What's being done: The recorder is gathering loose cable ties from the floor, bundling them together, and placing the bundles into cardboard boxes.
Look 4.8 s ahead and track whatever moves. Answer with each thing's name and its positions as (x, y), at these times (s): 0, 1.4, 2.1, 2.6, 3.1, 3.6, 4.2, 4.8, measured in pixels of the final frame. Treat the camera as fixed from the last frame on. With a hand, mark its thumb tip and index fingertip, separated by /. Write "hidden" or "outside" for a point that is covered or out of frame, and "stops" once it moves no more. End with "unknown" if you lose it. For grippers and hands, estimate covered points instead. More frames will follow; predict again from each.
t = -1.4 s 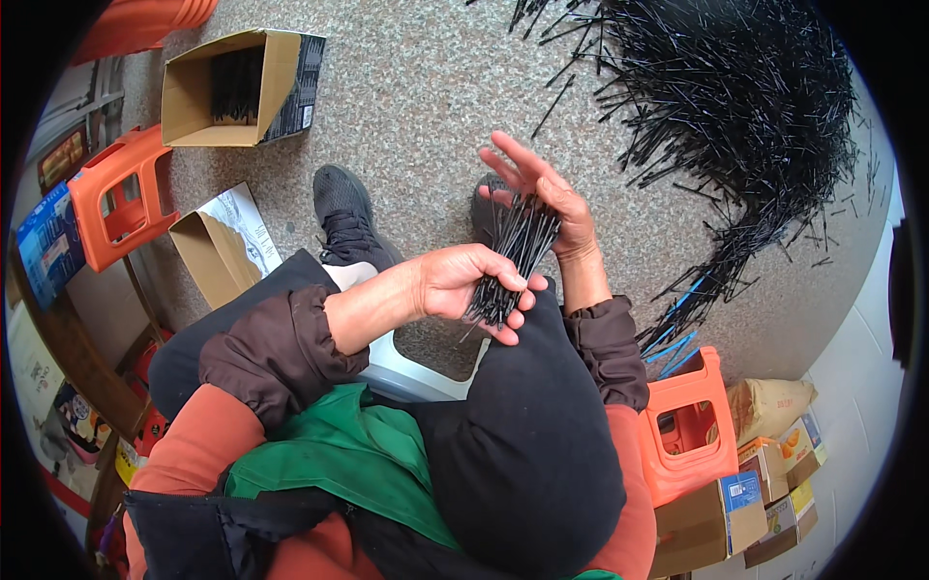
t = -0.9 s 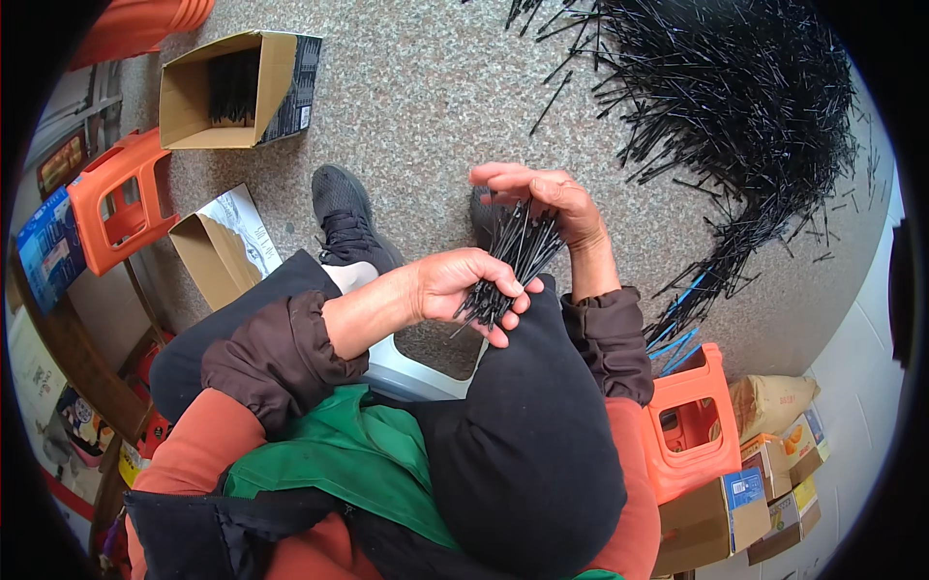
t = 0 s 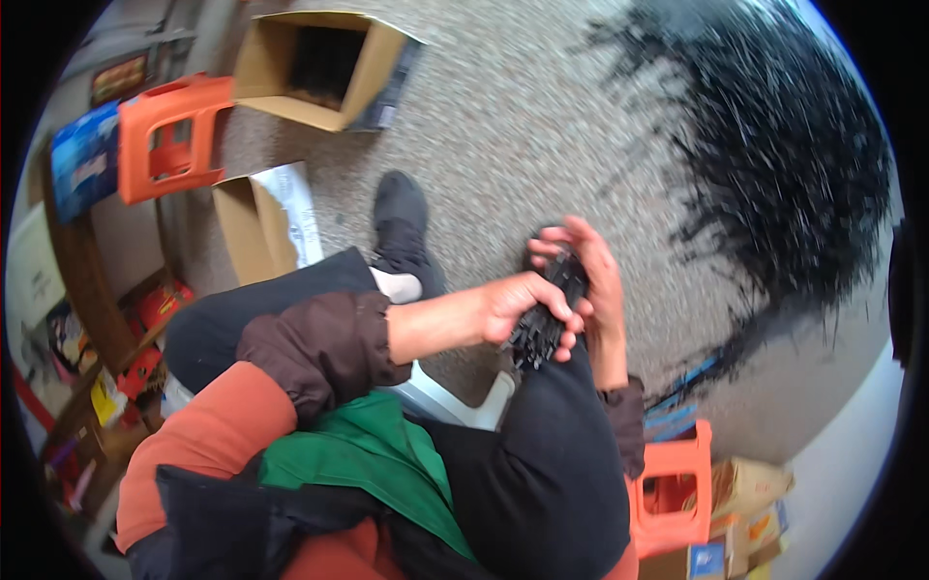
thick bundle of black cable ties: (547, 310) (343, 73) hidden hidden hidden hidden hidden hidden
small bundle of black cable ties: hidden hidden (645, 253) (622, 269) (622, 269) (628, 265) (658, 341) (688, 323)
left hand: (572, 310)/(589, 310) (348, 55)/(325, 45) (436, 225)/(390, 181) (427, 227)/(371, 185) (428, 226)/(371, 185) unknown
right hand: (596, 245)/(576, 229) (668, 258)/(685, 258) (630, 273)/(635, 281) (651, 284)/(653, 274) (636, 300)/(643, 302) (626, 275)/(632, 283) (646, 337)/(644, 343) (683, 315)/(676, 320)

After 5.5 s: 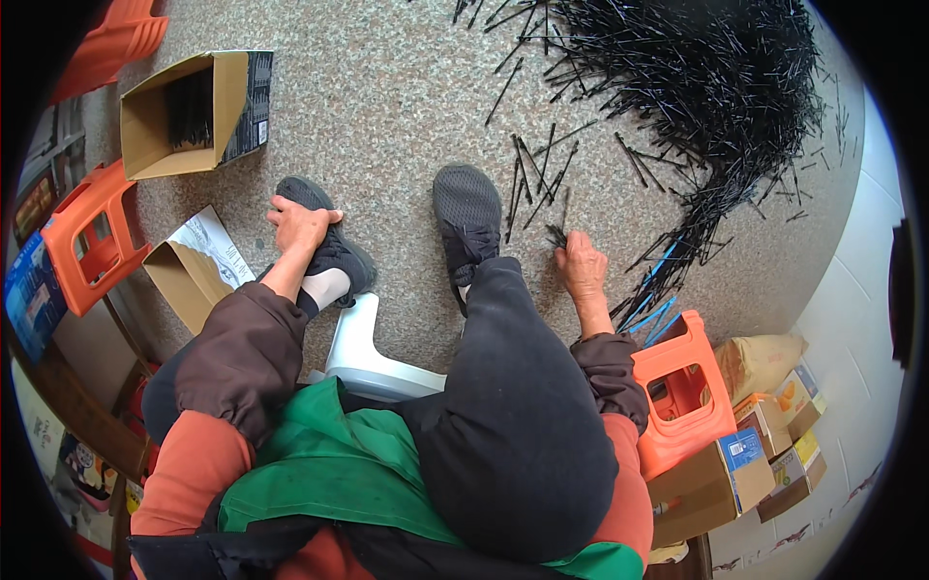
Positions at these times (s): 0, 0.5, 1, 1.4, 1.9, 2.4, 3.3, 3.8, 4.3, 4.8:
small bundle of black cable ties: (560, 238) (590, 249) (629, 246) (611, 238) (571, 252) (611, 216) (622, 159) (608, 178) (569, 182) (576, 164)
right hand: (565, 250)/(570, 243) (591, 240)/(591, 250) (636, 230)/(633, 236) (604, 225)/(602, 238) (577, 257)/(583, 250) (600, 213)/(602, 224) (617, 162)/(629, 167) (593, 180)/(594, 187) (554, 177)/(569, 177) (559, 160)/(564, 166)

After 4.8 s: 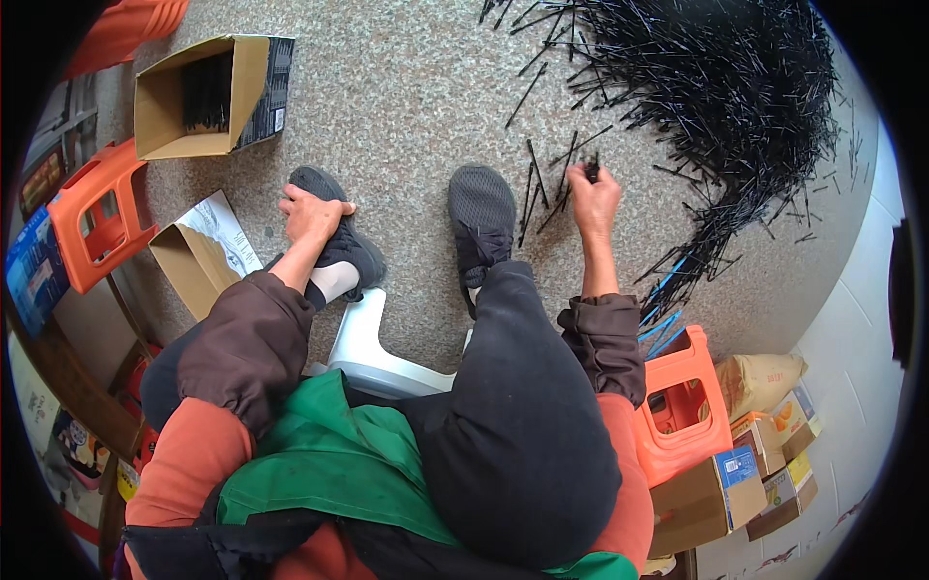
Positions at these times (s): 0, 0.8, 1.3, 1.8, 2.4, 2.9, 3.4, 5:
small bundle of black cable ties: (591, 173) (611, 161) (599, 171) (589, 196) (576, 199) (553, 196) (523, 211) (549, 209)
right hand: (574, 168)/(579, 173) (593, 154)/(599, 158) (592, 177)/(605, 174) (580, 201)/(588, 188) (591, 202)/(584, 192) (563, 195)/(564, 188) (530, 223)/(519, 186) (547, 221)/(550, 180)

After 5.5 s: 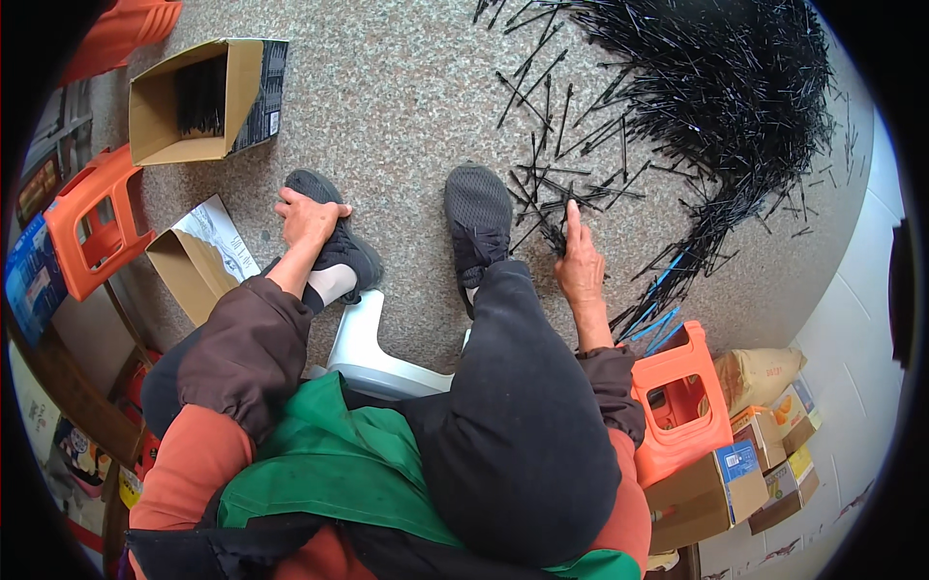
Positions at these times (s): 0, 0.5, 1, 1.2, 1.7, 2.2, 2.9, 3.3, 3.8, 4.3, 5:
small bundle of black cable ties: (559, 242) (649, 210) (633, 225) (645, 244) (646, 209) (628, 171) (618, 152) (592, 164) (571, 168) (571, 149) (588, 94)
right hand: (574, 257)/(575, 206) (631, 199)/(633, 210) (620, 229)/(619, 238) (634, 238)/(629, 248) (631, 202)/(630, 208) (619, 169)/(627, 164) (609, 154)/(618, 142) (596, 175)/(590, 146) (586, 176)/(573, 147) (589, 161)/(576, 132) (564, 94)/(598, 98)

